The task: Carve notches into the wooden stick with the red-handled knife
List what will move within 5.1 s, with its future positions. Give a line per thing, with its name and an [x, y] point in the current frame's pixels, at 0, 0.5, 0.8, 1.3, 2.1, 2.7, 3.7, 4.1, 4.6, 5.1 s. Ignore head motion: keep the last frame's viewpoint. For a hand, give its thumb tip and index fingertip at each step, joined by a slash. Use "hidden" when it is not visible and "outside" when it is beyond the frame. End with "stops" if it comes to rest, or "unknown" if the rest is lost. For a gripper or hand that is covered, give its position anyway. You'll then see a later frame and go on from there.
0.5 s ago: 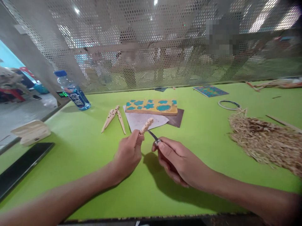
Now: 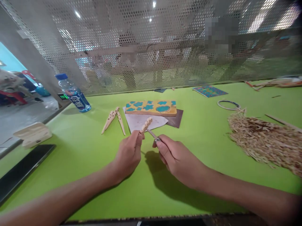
notched wooden stick: [144, 128] [142, 128] [143, 127] [144, 128] [144, 128] [144, 128] [146, 130] [146, 129] [145, 129] [151, 137]
red-handled carving knife: [160, 142] [162, 152] [159, 140] [163, 151] [163, 144] [162, 139] [164, 141] [164, 141] [169, 132] [167, 132]
left hand: [141, 136]/[143, 142] [140, 137]/[142, 144] [141, 135]/[144, 141] [141, 137]/[144, 143] [141, 132]/[140, 142] [143, 131]/[138, 144] [143, 135]/[138, 146] [144, 132]/[139, 144] [144, 132]/[142, 144] [149, 139]/[147, 151]
right hand: [154, 141]/[159, 152] [157, 142]/[154, 151] [152, 142]/[157, 153] [157, 141]/[155, 150] [155, 138]/[158, 148] [156, 141]/[163, 148] [157, 141]/[165, 151] [156, 140]/[165, 149] [158, 134]/[168, 142] [153, 137]/[162, 135]

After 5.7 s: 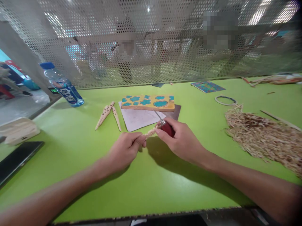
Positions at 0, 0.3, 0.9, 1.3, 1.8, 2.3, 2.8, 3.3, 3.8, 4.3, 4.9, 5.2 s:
notched wooden stick: [148, 134] [145, 135] [133, 139] [134, 138] [134, 139] [133, 141] [132, 133] [131, 130] [129, 129] [131, 129] stops
red-handled carving knife: [166, 127] [166, 125] [165, 144] [165, 158] [159, 157] [165, 160] [163, 152] [155, 150] [160, 151] [155, 148] [161, 149] [160, 148]
left hand: [147, 137]/[144, 151] [144, 136]/[142, 141] [135, 119]/[132, 124] [138, 123]/[132, 122] [139, 128]/[131, 125] [143, 132]/[132, 129] [140, 126]/[128, 122] [145, 138]/[136, 136] [142, 140]/[136, 139] [142, 138]/[136, 136] [144, 136]/[137, 136] [142, 136]/[137, 136]
right hand: [155, 130]/[159, 132] [156, 130]/[162, 136] [157, 148]/[159, 151] [162, 159]/[159, 160] [167, 163]/[155, 155] [157, 165]/[158, 172] [158, 154]/[149, 154] [163, 156]/[149, 146] [153, 157]/[145, 155] [161, 154]/[149, 144] [152, 156]/[145, 153] [151, 154]/[145, 152]

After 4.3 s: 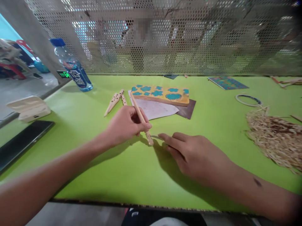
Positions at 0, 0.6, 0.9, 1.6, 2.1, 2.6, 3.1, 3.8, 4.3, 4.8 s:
notched wooden stick: [142, 119] [143, 120] [143, 118] [141, 115] [141, 115] [144, 116] [142, 116] [141, 115] [144, 114] [146, 114]
red-handled carving knife: [165, 141] [172, 143] [172, 142] [173, 137] [173, 137] [173, 136] [175, 133] [175, 138] [163, 140] [171, 141]
left hand: [153, 130]/[147, 127] [155, 128]/[148, 127] [154, 127]/[149, 126] [154, 123]/[150, 124] [154, 122]/[149, 125] [152, 116]/[148, 119] [149, 117]/[144, 114] [150, 121]/[143, 114] [154, 122]/[148, 119] [156, 121]/[151, 119]
right hand: [171, 148]/[158, 137] [163, 149]/[154, 145] [163, 147]/[154, 144] [165, 142]/[156, 138] [164, 143]/[158, 143] [164, 141]/[159, 139] [171, 135]/[168, 132] [173, 140]/[168, 141] [181, 153]/[163, 134] [168, 144]/[166, 149]

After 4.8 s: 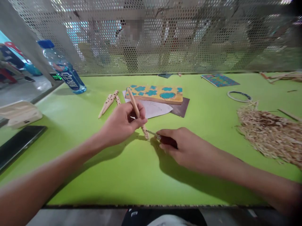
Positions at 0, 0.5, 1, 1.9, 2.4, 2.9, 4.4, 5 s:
notched wooden stick: [138, 115] [135, 127] [144, 129] [140, 125] [140, 124] [139, 125] [148, 147] [161, 151]
red-handled carving knife: [165, 140] [157, 140] [166, 135] [168, 135] [162, 135] [160, 132] [193, 108] [210, 127]
left hand: [149, 121]/[143, 119] [126, 78]/[114, 111] [168, 63]/[147, 103] [147, 68]/[135, 98] [148, 63]/[135, 97] [138, 68]/[135, 98] [146, 151]/[139, 148] [156, 153]/[154, 154]
right hand: [162, 143]/[161, 148] [155, 143]/[161, 149] [157, 142]/[173, 144] [162, 139]/[173, 143] [162, 137]/[165, 139] [164, 134]/[165, 136] [183, 108]/[186, 101] [197, 106]/[210, 131]

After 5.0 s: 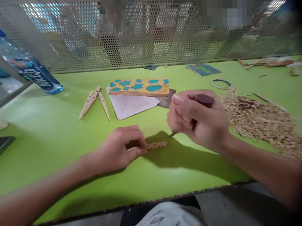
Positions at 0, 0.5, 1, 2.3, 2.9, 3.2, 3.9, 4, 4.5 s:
red-handled carving knife: [191, 117] [187, 119] [187, 125] [184, 108] [183, 110] [184, 111] [184, 111] [184, 111] [194, 111]
left hand: [145, 149]/[144, 151] [148, 150]/[143, 151] [148, 149]/[144, 149] [143, 150]/[152, 151] [147, 148]/[148, 150] [147, 149]/[155, 146] [148, 153]/[146, 156] [148, 153]/[145, 156] [146, 154]/[150, 147]
right hand: [176, 96]/[193, 121] [149, 115]/[200, 138] [145, 124]/[190, 147] [178, 96]/[175, 104] [176, 100]/[175, 105] [176, 102]/[176, 104] [177, 102]/[177, 105] [177, 103]/[177, 104] [184, 116]/[182, 112]

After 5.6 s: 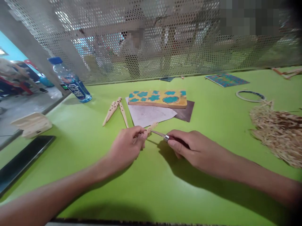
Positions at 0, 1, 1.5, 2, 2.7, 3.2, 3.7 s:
notched wooden stick: [148, 131] [145, 124] stops
red-handled carving knife: [173, 139] [172, 146] [169, 138] [167, 139] [170, 145] [168, 139] [170, 137]
left hand: [150, 133]/[148, 141] [145, 126]/[146, 139] [146, 126]/[145, 136] [146, 129]/[145, 140] [147, 127]/[147, 140] [147, 127]/[145, 140] [145, 127]/[146, 136]
right hand: [166, 142]/[174, 152] [165, 136]/[165, 148] [162, 138]/[165, 149] [160, 140]/[167, 152] [164, 135]/[164, 147] [160, 140]/[168, 151] [163, 138]/[167, 148]

